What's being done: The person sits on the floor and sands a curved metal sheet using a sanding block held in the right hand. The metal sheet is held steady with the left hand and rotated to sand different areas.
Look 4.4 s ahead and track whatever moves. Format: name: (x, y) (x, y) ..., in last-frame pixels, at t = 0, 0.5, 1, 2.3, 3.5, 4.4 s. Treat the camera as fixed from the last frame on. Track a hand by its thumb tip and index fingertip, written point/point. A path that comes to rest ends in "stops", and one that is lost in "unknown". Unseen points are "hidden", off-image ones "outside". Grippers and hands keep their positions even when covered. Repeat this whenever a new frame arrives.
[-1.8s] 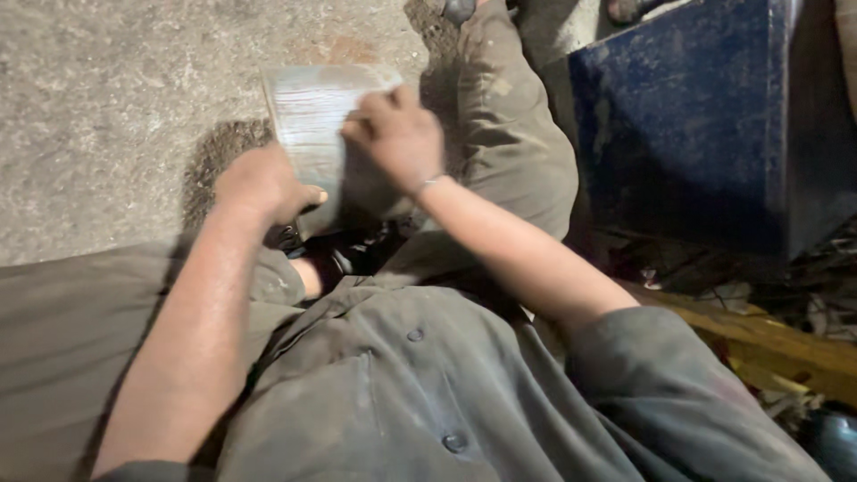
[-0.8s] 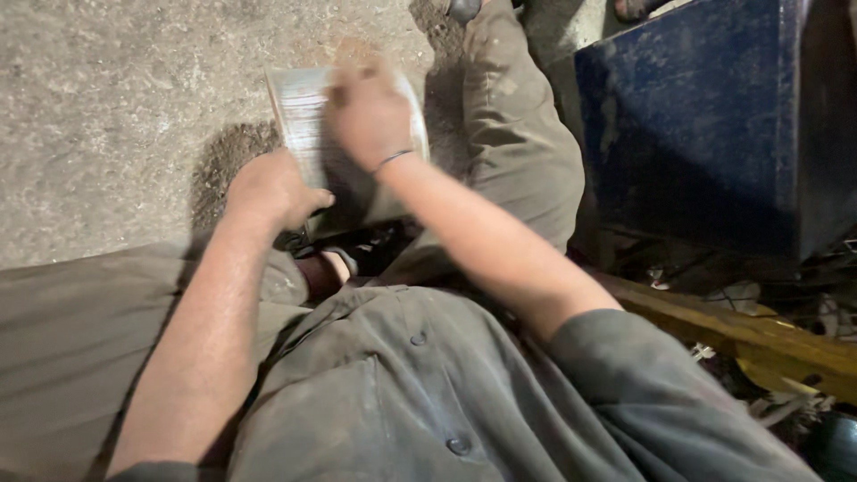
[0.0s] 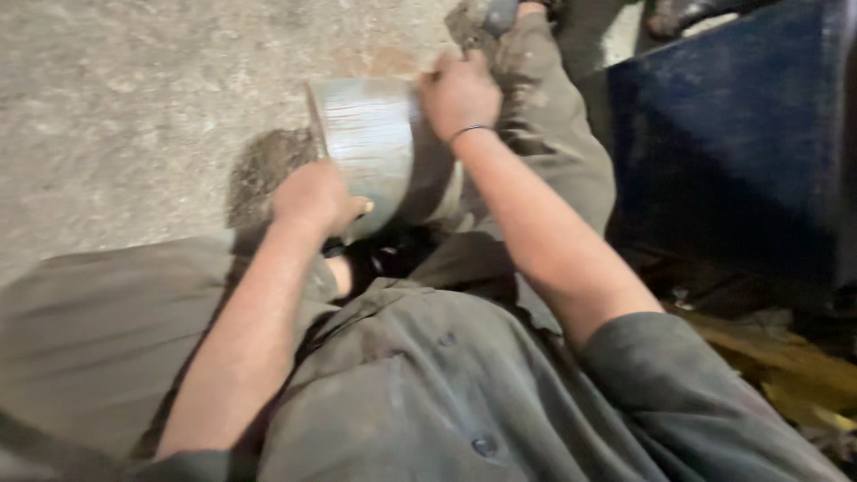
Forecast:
small sanding block: (431, 83) (422, 77) (419, 79) (389, 126) (432, 120) (440, 128)
right hand: (411, 78)/(430, 72) (408, 73)/(426, 66) (401, 76)/(419, 69) (387, 123)/(400, 116) (418, 117)/(433, 111) (418, 124)/(434, 120)

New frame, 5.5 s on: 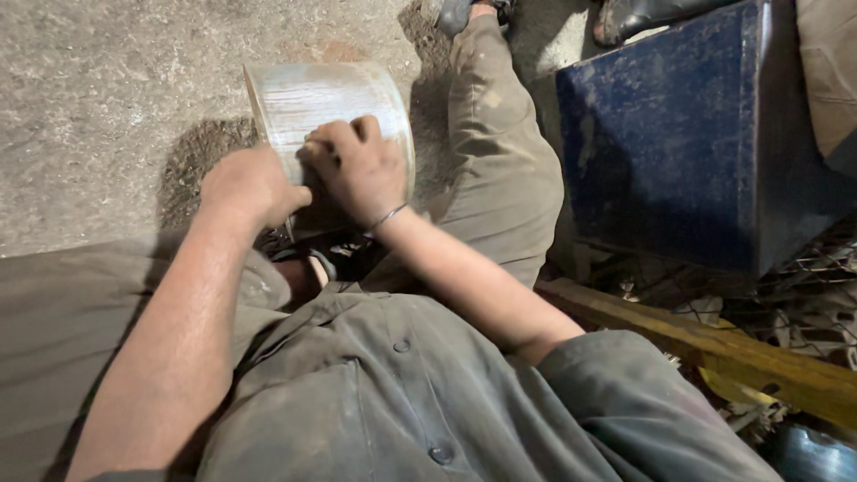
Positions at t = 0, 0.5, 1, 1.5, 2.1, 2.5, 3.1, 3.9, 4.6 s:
curved metal sheet: (333, 145) (333, 143) (330, 142) (332, 147) (338, 149) (346, 141) stops
small sanding block: (319, 149) (329, 140) (350, 117) (365, 100) (399, 78) (417, 95) (413, 90) (420, 104) (411, 117)
left hand: (311, 200)/(281, 174) (308, 199)/(279, 176) (310, 200)/(280, 174) (314, 201)/(285, 176) (318, 202)/(272, 166) (391, 165)/(369, 102) (355, 52)/(308, 69) (357, 153)/(346, 139) (293, 136)/(313, 144)
right hand: (326, 140)/(340, 130) (332, 135)/(345, 127) (337, 117)/(354, 110) (346, 98)/(367, 93) (391, 62)/(407, 64) (420, 76)/(428, 84) (417, 74)/(428, 76) (432, 86)/(432, 94) (411, 104)/(430, 99)

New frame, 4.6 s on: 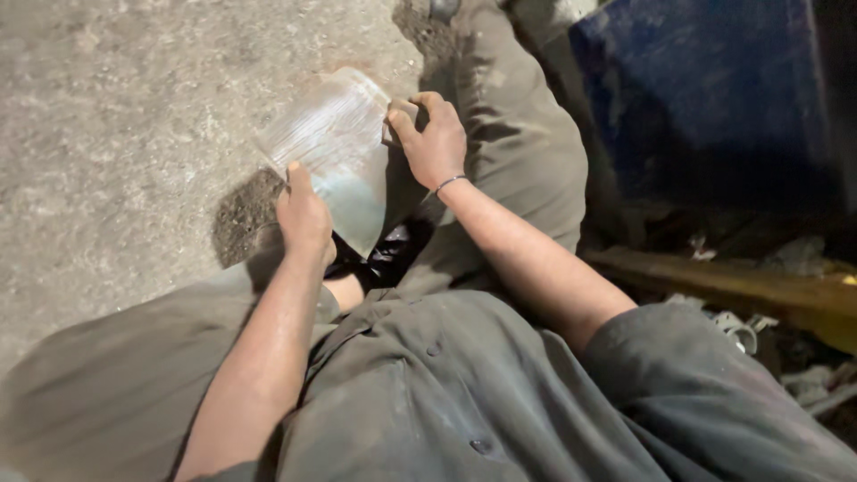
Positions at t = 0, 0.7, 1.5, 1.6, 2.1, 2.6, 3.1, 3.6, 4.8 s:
curved metal sheet: (345, 158) (342, 174) (341, 177) (340, 177) (345, 178) (351, 177) stops
small sanding block: (399, 123) (397, 135) (347, 173) (356, 154) (340, 174) (324, 192) (327, 178) hidden (318, 198)
left hand: (294, 166)/(317, 167) (273, 161)/(297, 166) (265, 164)/(292, 161) (266, 165)/(291, 163) (270, 166)/(292, 163) (271, 159)/(300, 160) (272, 157)/(304, 163) (270, 157)/(301, 163) (264, 157)/(299, 163)
right hand: (395, 111)/(414, 101) (379, 131)/(392, 127) (352, 187)/(340, 173) (352, 167)/(346, 156) (349, 165)/(344, 154) (338, 186)/(340, 177) (336, 175)/(339, 166) (355, 147)/(358, 138) (335, 193)/(330, 182)

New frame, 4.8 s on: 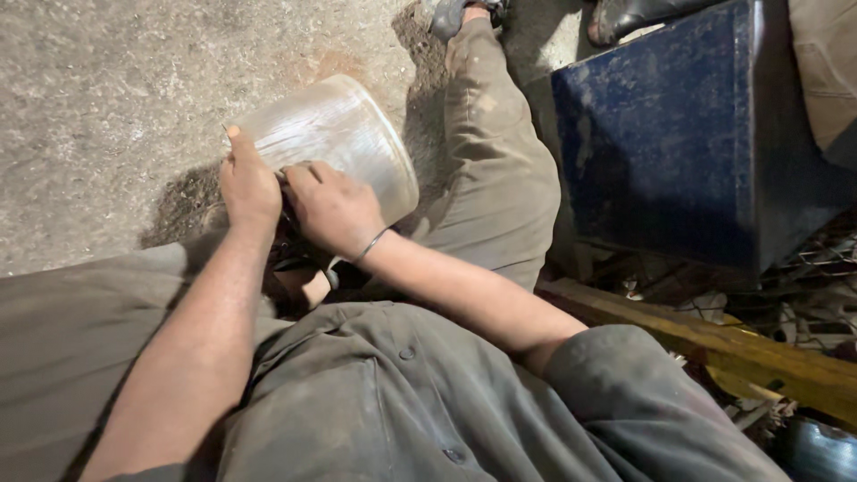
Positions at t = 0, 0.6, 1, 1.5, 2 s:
small sanding block: (288, 179) (364, 115) (339, 130) (359, 105) (351, 138)
left hand: (233, 127)/(269, 141) (241, 129)/(272, 141) (244, 127)/(271, 139) (255, 125)/(275, 145) (269, 91)/(263, 116)
right hand: (308, 177)/(303, 165) (354, 113)/(354, 117) (337, 135)/(337, 130) (351, 118)/(348, 108) (360, 158)/(349, 132)

